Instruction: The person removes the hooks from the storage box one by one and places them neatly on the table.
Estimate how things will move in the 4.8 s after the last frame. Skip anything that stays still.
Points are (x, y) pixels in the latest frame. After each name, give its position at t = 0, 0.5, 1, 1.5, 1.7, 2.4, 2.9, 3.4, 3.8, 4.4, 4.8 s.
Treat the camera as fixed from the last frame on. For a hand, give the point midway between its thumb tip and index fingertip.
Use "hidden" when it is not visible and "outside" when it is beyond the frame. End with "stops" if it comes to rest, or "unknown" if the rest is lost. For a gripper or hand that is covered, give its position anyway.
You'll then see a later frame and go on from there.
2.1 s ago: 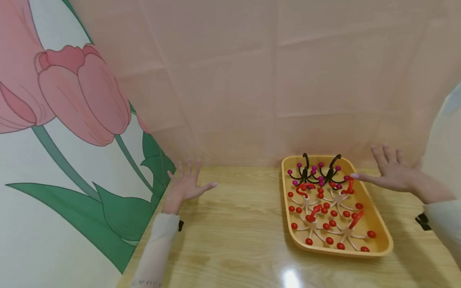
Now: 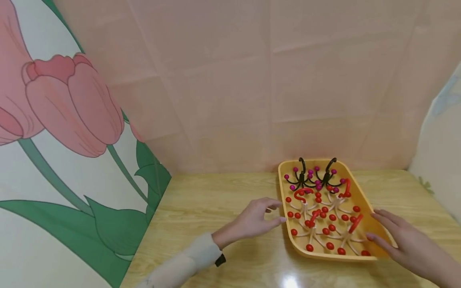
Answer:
white hook hanger with red tips: (312, 230) (312, 230) (312, 230) (312, 230) (312, 230) (313, 230) (312, 230) (313, 229) (316, 227) (307, 211) (293, 199)
left hand: (293, 211) (307, 213) (320, 215) (327, 218) (327, 218) (324, 219) (322, 218) (322, 216) (322, 213) (313, 194) (296, 181)

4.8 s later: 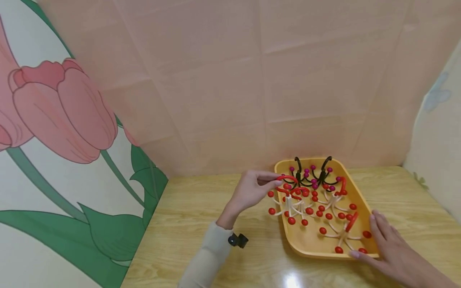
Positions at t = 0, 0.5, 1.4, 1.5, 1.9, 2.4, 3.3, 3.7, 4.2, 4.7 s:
white hook hanger with red tips: (289, 199) (271, 191) (256, 187) stops
left hand: (291, 182) (273, 174) (261, 171) (260, 171) (259, 169) (258, 170) (259, 168) (263, 166) (291, 170) (329, 192)

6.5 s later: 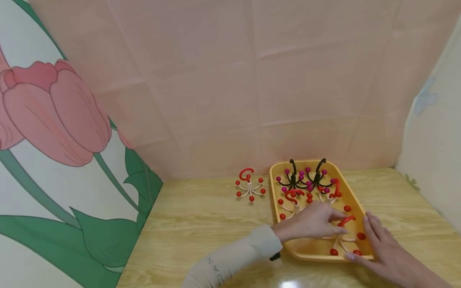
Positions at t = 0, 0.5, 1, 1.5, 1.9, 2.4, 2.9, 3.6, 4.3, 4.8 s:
white hook hanger with red tips: (340, 235) (339, 235) (339, 234) (338, 233) (336, 222) (320, 207) (290, 195) (247, 187) (229, 188) (224, 188)
left hand: (358, 226) (353, 228) (352, 222) (351, 221) (344, 207) (323, 192) (290, 179) (246, 169) (228, 172) (224, 174)

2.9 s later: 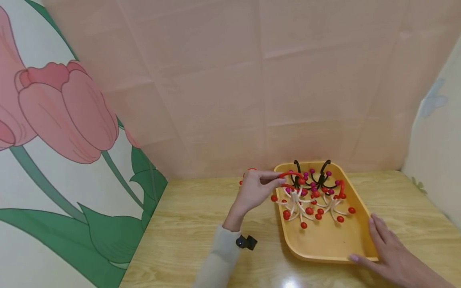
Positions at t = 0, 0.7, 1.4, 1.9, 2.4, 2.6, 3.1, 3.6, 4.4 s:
white hook hanger with red tips: (294, 195) (251, 186) (233, 188) (228, 187) (225, 187) (226, 187) (229, 188) stops
left hand: (294, 179) (250, 169) (232, 172) (228, 173) (226, 174) (227, 175) (231, 175) (229, 175) (253, 170)

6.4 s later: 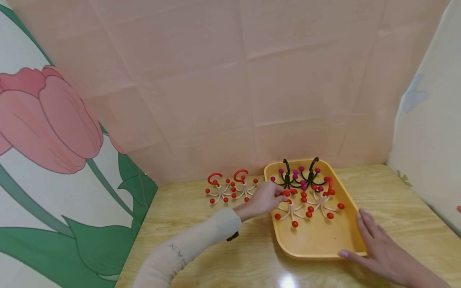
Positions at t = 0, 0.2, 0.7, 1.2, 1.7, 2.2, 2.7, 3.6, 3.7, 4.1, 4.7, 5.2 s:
white hook hanger with red tips: (291, 207) (291, 207) (291, 207) (291, 207) (290, 202) (282, 192) (266, 186) (246, 199) (245, 200) (243, 203) (242, 208) (243, 209)
left hand: (297, 198) (296, 199) (298, 197) (297, 195) (294, 189) (286, 176) (267, 169) (248, 182) (247, 183) (246, 186) (245, 193) (246, 195)

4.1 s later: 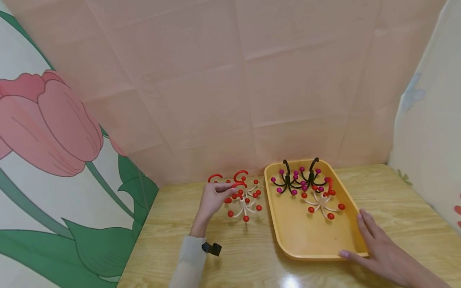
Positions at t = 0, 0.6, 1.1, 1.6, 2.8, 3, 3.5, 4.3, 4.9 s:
left hand: (246, 187) (245, 194) (246, 196) (246, 195) (327, 183) (333, 186) (339, 185) (338, 186) (335, 187)

